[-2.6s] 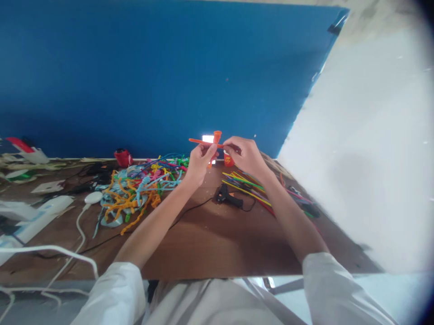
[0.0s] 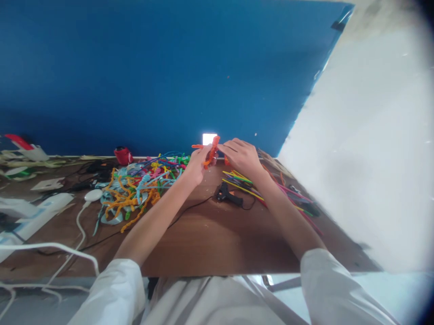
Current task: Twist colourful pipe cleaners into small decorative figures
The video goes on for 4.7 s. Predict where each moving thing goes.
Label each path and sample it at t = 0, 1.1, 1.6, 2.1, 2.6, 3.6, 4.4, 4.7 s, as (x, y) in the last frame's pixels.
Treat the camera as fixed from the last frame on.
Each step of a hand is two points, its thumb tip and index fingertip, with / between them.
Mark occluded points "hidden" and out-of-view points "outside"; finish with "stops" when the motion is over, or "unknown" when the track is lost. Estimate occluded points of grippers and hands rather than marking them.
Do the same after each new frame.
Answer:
left hand: (215, 142)/(215, 151) (220, 149)/(218, 153) (217, 146)/(214, 155) (223, 148)/(219, 155) (217, 144)/(217, 152) (221, 144)/(218, 150) (217, 141)/(214, 147) (215, 141)/(213, 147)
right hand: (225, 152)/(217, 149) (222, 151)/(220, 155) (223, 150)/(221, 154) (225, 145)/(226, 150) (227, 148)/(223, 143) (220, 142)/(224, 153) (219, 153)/(218, 150) (219, 153)/(217, 148)

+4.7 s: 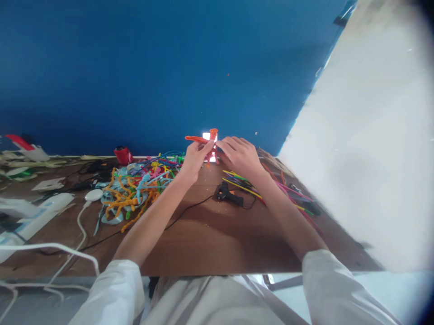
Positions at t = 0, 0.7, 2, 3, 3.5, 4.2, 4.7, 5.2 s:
left hand: (215, 141)/(212, 146) (220, 143)/(218, 148) (223, 144)/(220, 147) (219, 139)/(216, 145) (214, 134)/(214, 141) (217, 134)/(218, 143) (217, 138)/(217, 144) (218, 142)/(219, 146)
right hand: (219, 152)/(217, 147) (220, 143)/(222, 150) (224, 147)/(222, 152) (224, 142)/(226, 150) (230, 139)/(225, 139) (230, 145)/(224, 141) (228, 145)/(222, 146) (228, 144)/(224, 147)

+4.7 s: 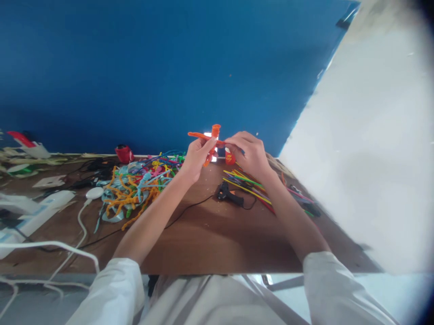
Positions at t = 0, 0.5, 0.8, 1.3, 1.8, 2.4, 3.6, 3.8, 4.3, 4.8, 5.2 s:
left hand: (218, 137)/(218, 144) (219, 141)/(221, 146) (221, 142)/(221, 148) (220, 143)/(219, 145) (222, 142)/(220, 148) (218, 140)/(214, 152) (218, 138)/(213, 149) (219, 139)/(216, 148) (221, 146)/(217, 152) (223, 145)/(220, 150) (225, 146)/(222, 147)
right hand: (230, 144)/(223, 145) (230, 144)/(225, 147) (230, 145)/(224, 147) (225, 143)/(230, 141) (224, 145)/(227, 144) (222, 145)/(222, 149) (229, 147)/(222, 141) (229, 147)/(223, 146) (232, 147)/(225, 150) (225, 142)/(233, 151) (227, 141)/(233, 153)

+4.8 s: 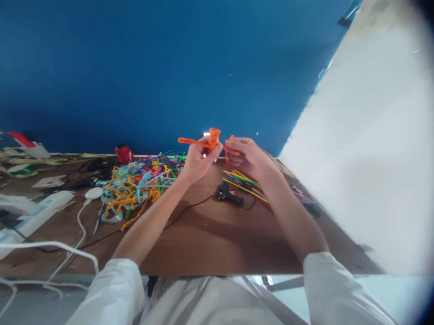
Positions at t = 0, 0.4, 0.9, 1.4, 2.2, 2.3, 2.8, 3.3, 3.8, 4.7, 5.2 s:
orange pipe cleaner figure: (212, 144) (211, 143) (207, 140) (206, 142) (202, 139) (202, 139) (210, 145) (202, 140) (205, 140) (204, 141) (202, 143)
left hand: (223, 145)/(220, 150) (225, 146)/(222, 148) (222, 140)/(215, 149) (221, 143)/(218, 147) (217, 139)/(214, 146) (218, 140)/(215, 146) (223, 148)/(222, 151) (217, 140)/(214, 147) (219, 144)/(217, 148) (220, 139)/(214, 151) (219, 139)/(208, 150)
right hand: (225, 142)/(233, 151) (227, 141)/(233, 153) (228, 148)/(223, 140) (224, 143)/(225, 152) (227, 149)/(220, 141) (226, 149)/(220, 144) (225, 138)/(230, 151) (224, 145)/(219, 142) (224, 144)/(220, 149) stops

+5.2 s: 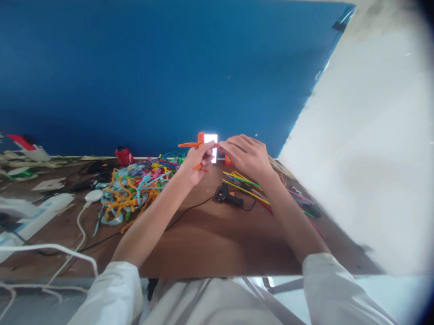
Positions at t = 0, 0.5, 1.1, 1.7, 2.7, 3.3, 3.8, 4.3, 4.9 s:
left hand: (218, 141)/(208, 151) (219, 143)/(215, 153) (215, 139)/(209, 151) (221, 143)/(217, 150) (216, 142)/(212, 148) (219, 144)/(214, 149) (216, 141)/(212, 147) (219, 143)/(209, 153) (218, 146)/(216, 151)
right hand: (228, 151)/(219, 147) (223, 143)/(227, 153) (224, 146)/(224, 141) (227, 148)/(222, 143) (226, 146)/(220, 143) (223, 147)/(227, 160) (225, 145)/(223, 151) (228, 147)/(222, 147) (224, 147)/(227, 152)

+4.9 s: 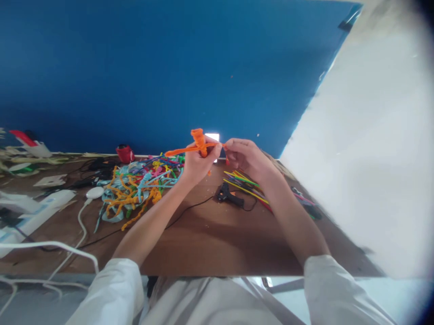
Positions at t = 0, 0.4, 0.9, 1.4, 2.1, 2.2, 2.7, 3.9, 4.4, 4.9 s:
orange pipe cleaner figure: (201, 146) (198, 140) (199, 142) (197, 140) (200, 141) (200, 141) (200, 143) (212, 147) (212, 147) (219, 146)
left hand: (220, 146)/(218, 150) (218, 140)/(214, 147) (220, 144)/(216, 149) (218, 140)/(212, 147) (219, 142)/(215, 150) (219, 143)/(215, 149) (220, 145)/(216, 150) (221, 157)/(208, 166) (214, 157)/(212, 162) (224, 149)/(225, 167)
right hand: (226, 146)/(229, 151) (229, 147)/(223, 144) (226, 145)/(229, 152) (228, 147)/(225, 143) (229, 151)/(227, 151) (229, 150)/(228, 152) (227, 149)/(230, 153) (234, 147)/(234, 152) (220, 159)/(218, 163) (240, 144)/(233, 142)

